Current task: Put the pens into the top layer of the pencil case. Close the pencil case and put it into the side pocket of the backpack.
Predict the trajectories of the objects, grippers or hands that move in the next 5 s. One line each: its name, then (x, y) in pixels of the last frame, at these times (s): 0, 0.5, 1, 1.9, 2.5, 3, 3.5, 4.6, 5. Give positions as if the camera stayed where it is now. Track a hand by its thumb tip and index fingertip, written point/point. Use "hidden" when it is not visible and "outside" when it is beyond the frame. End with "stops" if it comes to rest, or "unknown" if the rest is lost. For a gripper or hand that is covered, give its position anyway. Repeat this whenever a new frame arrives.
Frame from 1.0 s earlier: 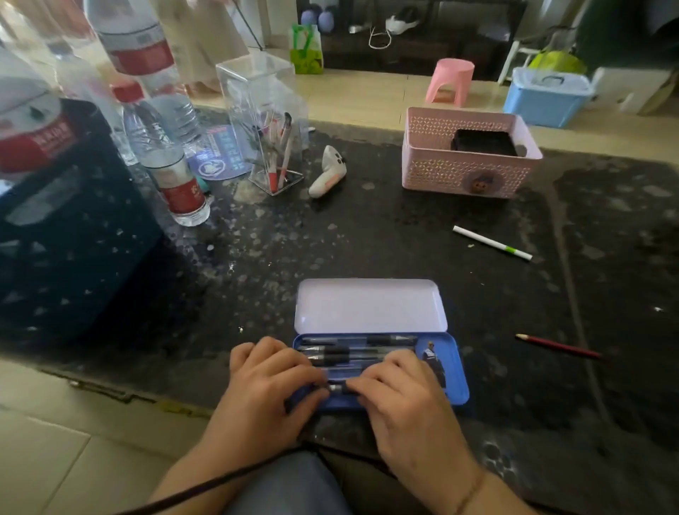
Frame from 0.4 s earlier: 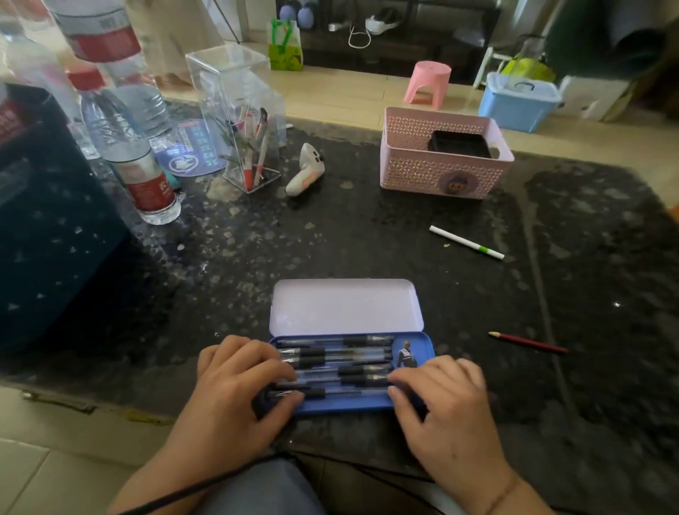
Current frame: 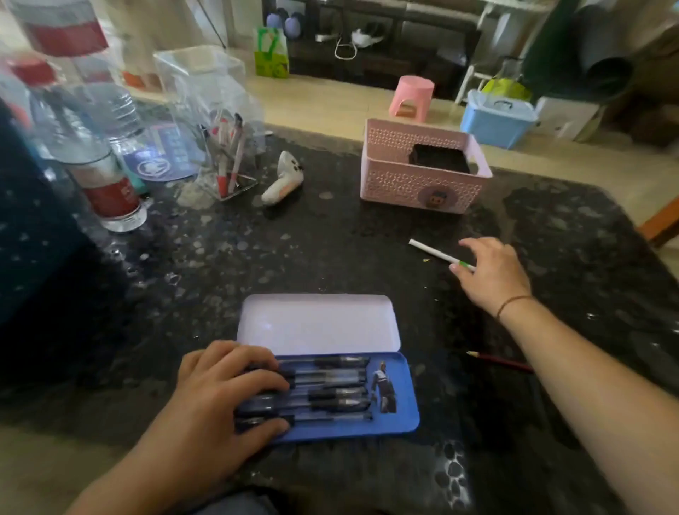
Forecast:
blue printed tin pencil case: (321, 377) (321, 377) (321, 377) (321, 377) (321, 377) (326, 395) (327, 385) (432, 281) (591, 226)
white pen with green band: (445, 256) (346, 393) (286, 437) (293, 435) (293, 435) (293, 435) hidden hidden hidden
red pencil: (503, 361) (503, 361) (503, 361) (310, 420) (318, 423) (318, 423) hidden hidden hidden
left hand: (288, 431)/(290, 391) (250, 378)/(263, 368) (245, 393)/(255, 376) (180, 303)/(221, 310) (189, 300)/(225, 307) (161, 352)/(220, 348) (339, 410)/(322, 334) (389, 281)/(380, 263) (579, 192)/(538, 164)
right hand: (453, 266)/(461, 245) (389, 389)/(387, 382) (340, 451)/(332, 435) (320, 420)/(326, 414) (420, 297)/(416, 296) (455, 349)/(407, 332) (336, 380)/(340, 333) (491, 269)/(492, 266) outside/(648, 196)

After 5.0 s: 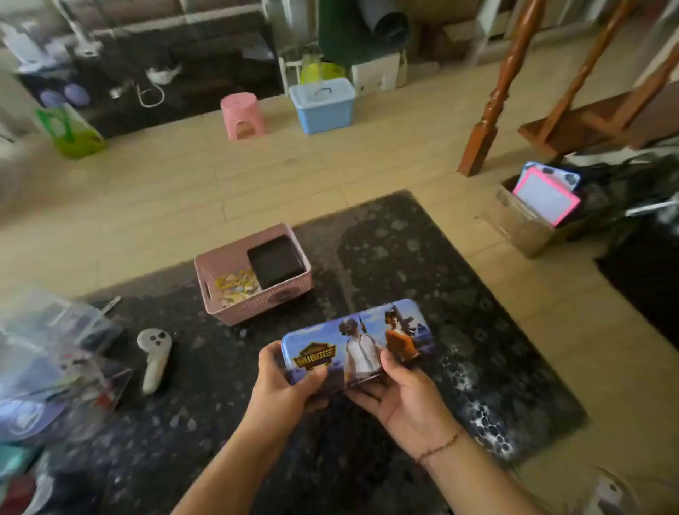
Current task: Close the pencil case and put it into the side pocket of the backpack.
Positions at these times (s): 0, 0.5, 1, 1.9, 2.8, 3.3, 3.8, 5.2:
blue printed tin pencil case: (356, 345) outside hidden hidden hidden hidden hidden hidden
left hand: (323, 369)/(299, 346) outside unknown
right hand: (378, 354)/(364, 339) outside unknown

